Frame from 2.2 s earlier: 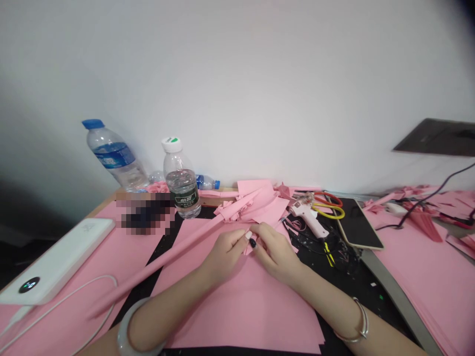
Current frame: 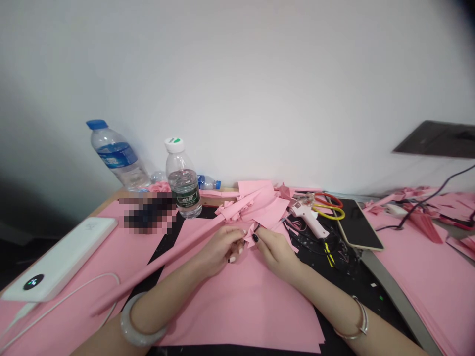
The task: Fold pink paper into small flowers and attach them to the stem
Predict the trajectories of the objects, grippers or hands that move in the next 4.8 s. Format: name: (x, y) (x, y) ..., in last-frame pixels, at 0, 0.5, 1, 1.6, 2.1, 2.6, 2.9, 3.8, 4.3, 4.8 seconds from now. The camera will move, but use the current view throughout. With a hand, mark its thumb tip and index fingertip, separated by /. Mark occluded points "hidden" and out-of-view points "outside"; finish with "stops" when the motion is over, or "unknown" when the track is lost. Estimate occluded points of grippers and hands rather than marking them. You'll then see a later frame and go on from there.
left hand: (247, 231)/(241, 244) (253, 231)/(243, 242) (242, 230)/(238, 245) (250, 228)/(248, 231) (251, 234)/(252, 228) (250, 233)/(251, 237) (253, 235)/(251, 233) (256, 237)/(258, 231) (252, 231)/(259, 237) (254, 230)/(260, 237)
right hand: (260, 239)/(264, 249) (259, 238)/(258, 247) (259, 231)/(259, 237) (257, 229)/(263, 240) (257, 235)/(258, 245) (259, 237)/(259, 246) (259, 234)/(260, 244) (262, 240)/(255, 237) stops

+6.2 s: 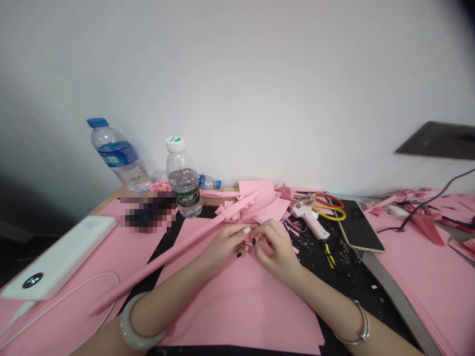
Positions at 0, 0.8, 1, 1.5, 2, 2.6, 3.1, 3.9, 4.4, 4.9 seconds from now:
left hand: (253, 230)/(251, 241) (250, 224)/(254, 237) (251, 224)/(250, 235) (253, 230)/(258, 238) (256, 235)/(254, 226) (260, 247)/(254, 236) (257, 249)/(246, 239) (255, 247)/(243, 239) (257, 249)/(243, 240) (256, 249)/(245, 244)
right hand: (258, 243)/(252, 241) (258, 243)/(250, 237) (256, 246)/(248, 242) (257, 244)/(250, 244) (261, 233)/(256, 228) (257, 233)/(261, 243) (254, 232)/(261, 240) stops

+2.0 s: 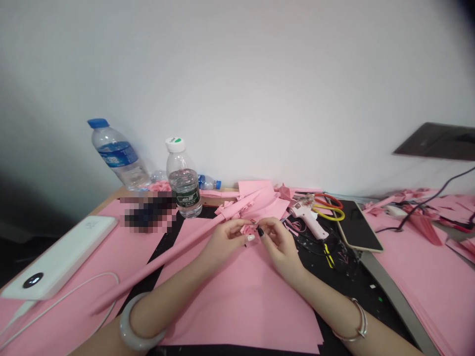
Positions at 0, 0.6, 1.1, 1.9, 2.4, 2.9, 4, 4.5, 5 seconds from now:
small pink paper flower: (249, 231) (252, 239) (252, 242) (250, 241) (251, 242) (251, 243) (248, 238) (247, 229) (250, 240)
left hand: (256, 235)/(254, 226) (260, 246)/(254, 235) (257, 248)/(246, 239) (255, 247)/(243, 239) (256, 249)/(243, 240) (256, 249)/(245, 243) (253, 244)/(245, 240) (252, 235)/(245, 228) (256, 246)/(249, 245)
right hand: (261, 233)/(256, 228) (257, 233)/(261, 242) (254, 232)/(261, 240) (255, 232)/(260, 238) (252, 231)/(261, 238) (253, 230)/(263, 239) (257, 236)/(247, 239) (267, 228)/(254, 222) (256, 235)/(257, 243)

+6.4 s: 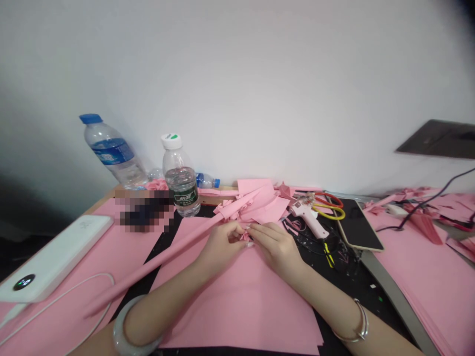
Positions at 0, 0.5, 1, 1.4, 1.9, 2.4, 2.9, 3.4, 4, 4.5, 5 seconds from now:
left hand: (252, 242)/(245, 241) (248, 243)/(246, 247) (250, 244)/(247, 242) (251, 243)/(246, 242) (253, 238)/(248, 229) (254, 244)/(252, 232) (257, 247)/(254, 233) (258, 250)/(246, 241) (257, 250)/(245, 242) (258, 251)/(244, 244) (253, 242)/(243, 236)
right hand: (255, 236)/(245, 232) (256, 236)/(244, 233) (255, 235)/(249, 239) (254, 234)/(249, 238) (258, 232)/(252, 234) (256, 233)/(251, 237) (256, 233)/(253, 239) (258, 233)/(256, 240) (253, 230)/(260, 240) (256, 231)/(260, 238) (256, 234)/(244, 228)

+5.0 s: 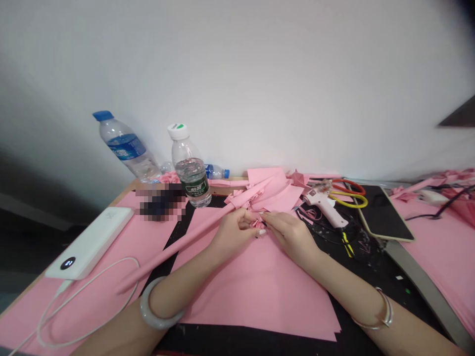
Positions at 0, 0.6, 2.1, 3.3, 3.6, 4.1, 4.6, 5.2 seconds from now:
left hand: (265, 230)/(255, 224) (267, 235)/(260, 229) (267, 235)/(262, 233) (263, 233)/(260, 230) (261, 234)/(260, 232) (263, 234)/(260, 234) (270, 223)/(261, 217) (267, 218)/(262, 216)
right hand: (268, 223)/(256, 217) (267, 225)/(262, 233) (264, 220)/(273, 228) (269, 222)/(259, 220) (266, 222)/(261, 228) (266, 224)/(262, 229) (271, 223)/(264, 220) (278, 220)/(270, 215)

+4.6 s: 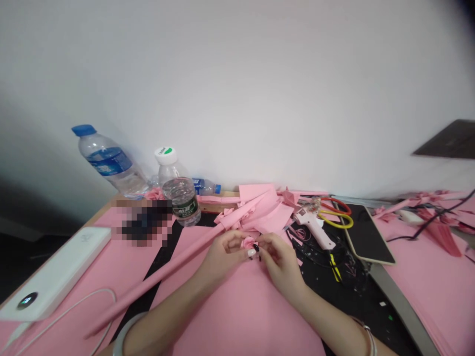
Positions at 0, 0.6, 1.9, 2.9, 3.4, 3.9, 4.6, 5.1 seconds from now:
pale pink hot glue gun: (313, 226) (313, 226) (332, 208) (287, 243) (287, 244) (283, 250) (310, 207) (307, 217)
right hand: (261, 246)/(254, 244) (268, 245)/(260, 239) (324, 220)/(325, 223) (277, 252)/(283, 252) (278, 256)/(282, 256) (279, 254)/(291, 263) (313, 222)/(315, 205) (309, 222)/(311, 210)

